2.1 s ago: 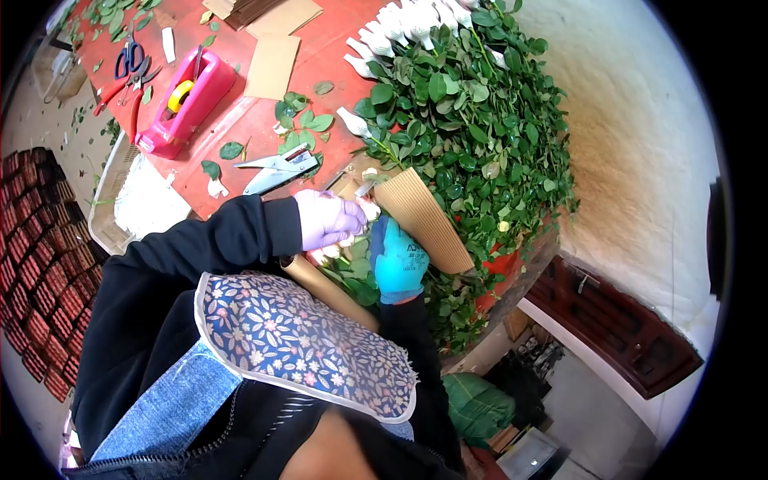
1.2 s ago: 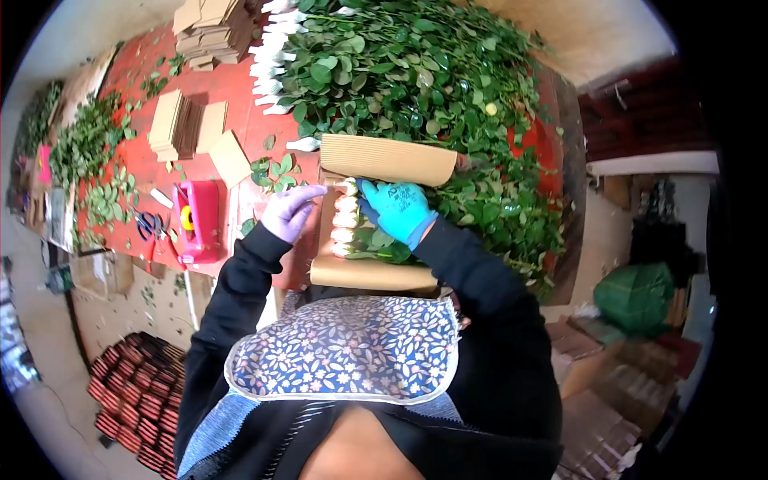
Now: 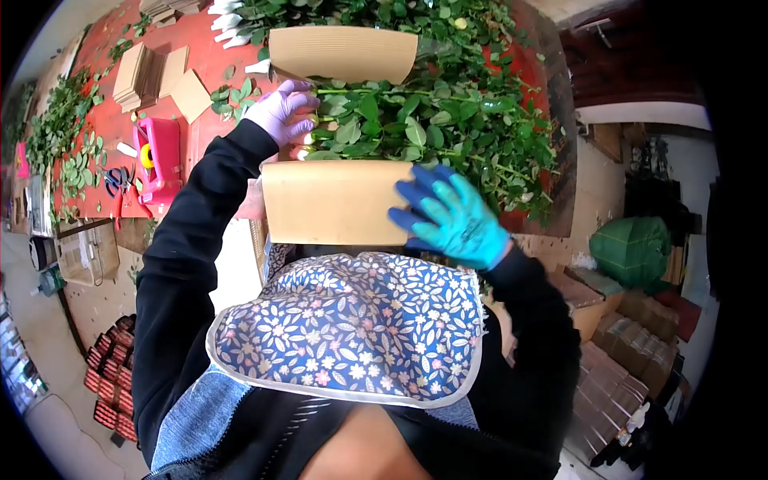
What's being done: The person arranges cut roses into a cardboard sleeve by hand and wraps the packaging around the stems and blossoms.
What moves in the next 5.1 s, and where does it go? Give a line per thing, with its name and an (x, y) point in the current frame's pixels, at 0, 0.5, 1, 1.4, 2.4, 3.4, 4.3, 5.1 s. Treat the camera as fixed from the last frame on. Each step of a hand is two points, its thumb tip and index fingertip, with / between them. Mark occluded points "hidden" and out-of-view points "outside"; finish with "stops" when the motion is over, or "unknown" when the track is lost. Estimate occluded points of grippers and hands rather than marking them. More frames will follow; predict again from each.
corrugated cardboard sheet: (340, 202) (348, 110) (356, 126) (359, 160) (384, 159) stops
small flat cardboard card: (191, 96) (191, 96) (191, 96) (191, 96) (354, 164) (347, 156) (346, 148) (346, 141)
left hand: (310, 124)/(315, 103) (278, 111)/(281, 94) (333, 179)/(343, 156) (346, 188)/(355, 167) (331, 166)/(338, 136) (348, 135)/(327, 136) (333, 158)/(325, 108) (342, 165)/(343, 115)
right hand: (423, 240)/(398, 210) (430, 76)/(427, 72) (388, 144)/(381, 115) (358, 146)/(346, 119) (386, 143)/(361, 130) (352, 184)/(354, 123) (358, 184)/(364, 119) (357, 173)/(371, 117)

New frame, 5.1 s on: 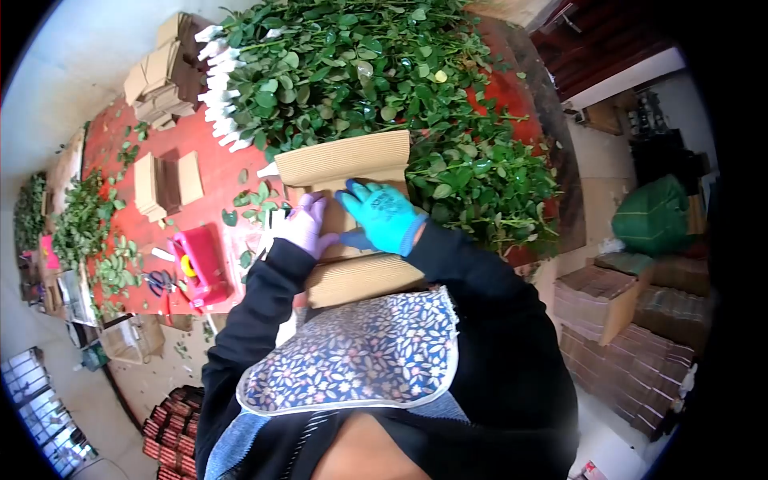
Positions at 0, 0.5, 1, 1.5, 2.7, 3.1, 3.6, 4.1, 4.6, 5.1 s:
peach rose with leafy stem: hidden hidden (318, 155) (372, 205) (399, 145) (412, 262) (403, 253) (360, 257) (351, 241) (345, 246)
white mesh bud sleeve: (269, 170) (269, 170) (269, 170) (319, 218) (315, 137) (341, 274) (344, 261) (330, 259) (320, 249) (311, 255)
left hand: (335, 239)/(325, 199) (334, 246)/(325, 201) (335, 250)/(328, 203) (325, 239)/(337, 213) (324, 256)/(338, 216) (322, 244)/(339, 220) (334, 260)/(338, 216) (331, 246)/(337, 216) (314, 237)/(315, 206) (296, 261)/(292, 262)
right hand: (345, 241)/(345, 195) (395, 135)/(394, 120) (400, 127)/(397, 122) (496, 189)/(481, 174) (508, 154)/(502, 140) (503, 228)/(486, 226) (479, 225)/(481, 233) (359, 262)/(355, 249) (353, 252)/(342, 238) (351, 253)/(341, 243)

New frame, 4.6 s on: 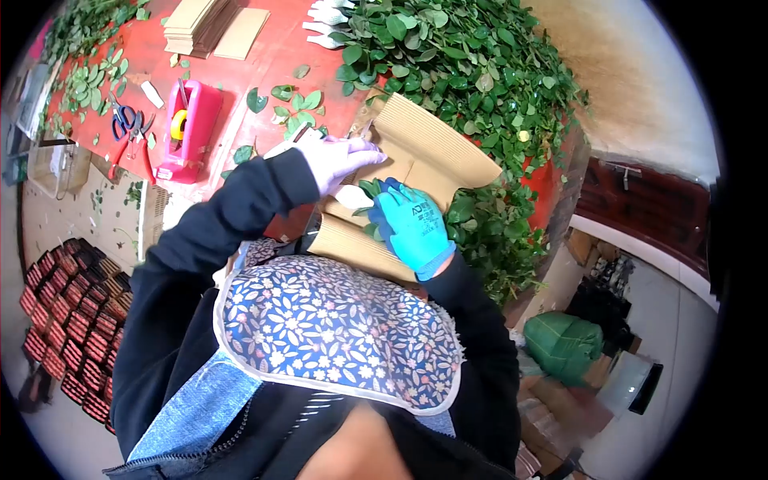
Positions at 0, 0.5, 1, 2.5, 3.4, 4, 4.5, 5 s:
peach rose with leafy stem: (379, 208) (369, 208) (376, 193) (373, 219) (386, 200) (385, 198) (536, 224) (535, 302)
white mesh bud sleeve: (352, 197) (339, 197) (257, 123) stops
left hand: (355, 183)/(382, 157) (317, 192)/(307, 189) (336, 202)/(352, 168) (347, 221)/(372, 205) (348, 206)/(383, 167) (367, 203)/(371, 189) (356, 210)/(379, 192) (364, 204)/(388, 181)
right hand: (380, 220)/(379, 202) (376, 220)/(373, 204) (387, 205)/(385, 195) (382, 224)/(381, 206) (395, 210)/(396, 203) (390, 210)/(393, 191) (536, 238)/(537, 210) (542, 303)/(544, 281)

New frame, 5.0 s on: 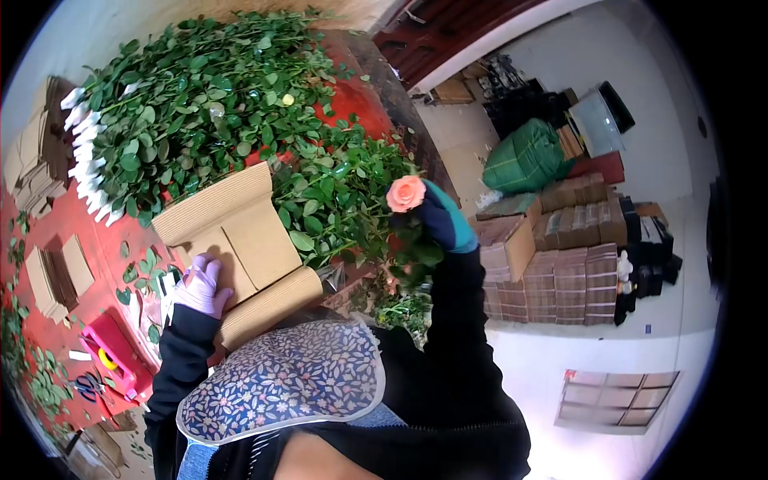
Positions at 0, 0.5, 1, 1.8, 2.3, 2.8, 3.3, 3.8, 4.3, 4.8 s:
peach rose with leafy stem: (409, 206) (361, 219) (233, 291) (241, 305) (258, 292) (273, 285) (275, 287) (257, 292) (241, 302) (260, 260)
left hand: (226, 293)/(218, 265) (225, 291)/(220, 263) (212, 282)/(221, 265) (220, 294)/(221, 275) (225, 298)/(221, 270) (229, 300)/(223, 268) (229, 300)/(223, 269) (227, 298)/(220, 267) (212, 281)/(223, 265) (217, 291)/(216, 258)
right hand: (412, 202)/(399, 183) (373, 217)/(363, 209) (245, 280)/(237, 272) (244, 302)/(248, 295) (294, 257)/(275, 247) (333, 234)/(311, 227) (341, 257)/(327, 246) (286, 271)/(271, 255) (248, 298)/(248, 288) (266, 259)/(247, 252)

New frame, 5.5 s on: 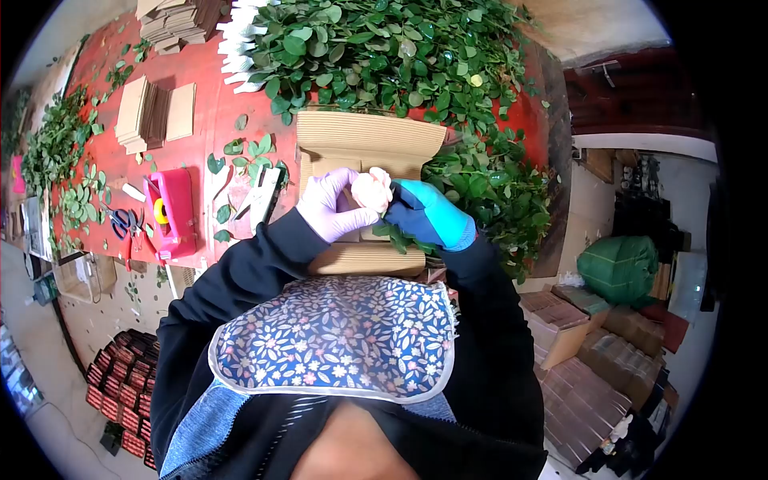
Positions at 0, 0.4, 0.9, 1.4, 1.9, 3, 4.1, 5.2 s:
peach rose with leafy stem: (379, 198) (382, 184) (404, 209) (365, 189) (367, 187) (389, 222) (403, 240) (339, 212)
pale rose petal: hidden hidden hidden hidden hidden (323, 175) (386, 178) hidden
left hand: (377, 219)/(363, 195) (382, 199)/(375, 178) (378, 198)/(382, 187) (339, 203)/(336, 167) (352, 210)/(378, 199) (314, 196)/(320, 175) (385, 190)/(395, 190) (264, 246)/(253, 211)
right hand: (379, 212)/(370, 194) (387, 199)/(383, 185) (402, 216)/(388, 191) (380, 198)/(381, 190) (385, 198)/(387, 188) (392, 218)/(384, 201) (399, 237)/(382, 221) (351, 214)/(336, 198)

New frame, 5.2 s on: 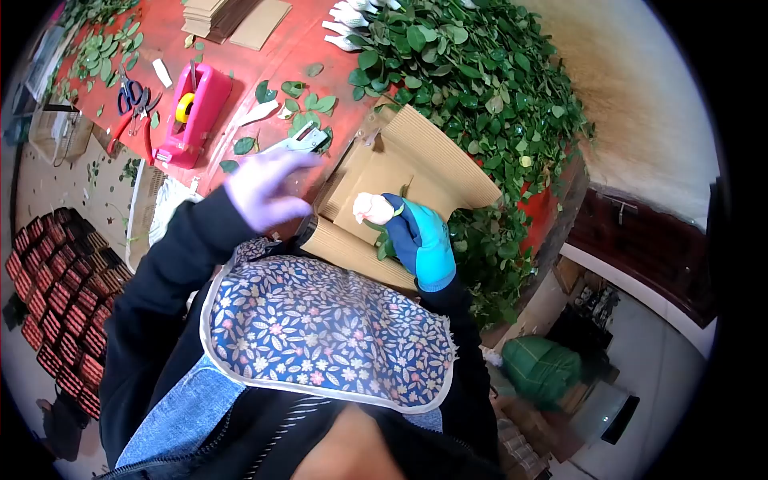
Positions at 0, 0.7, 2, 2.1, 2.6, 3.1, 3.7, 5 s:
peach rose with leafy stem: (382, 212) (397, 219) (388, 227) (385, 229) (360, 235) (356, 235) (356, 237) (364, 231)
left hand: (296, 207)/(305, 166) (393, 224)/(397, 219) (377, 224)/(383, 218) (374, 232)/(377, 222) (347, 233)/(356, 228) (351, 194)/(380, 186) (350, 195)/(380, 187) (351, 251)/(356, 237)
right hand: (392, 221)/(387, 198) (398, 229)/(399, 220) (386, 241)/(392, 226) (384, 241)/(391, 225) (373, 247)/(373, 239) (377, 248)/(371, 237) (367, 248)/(370, 241) (368, 251)/(371, 241)

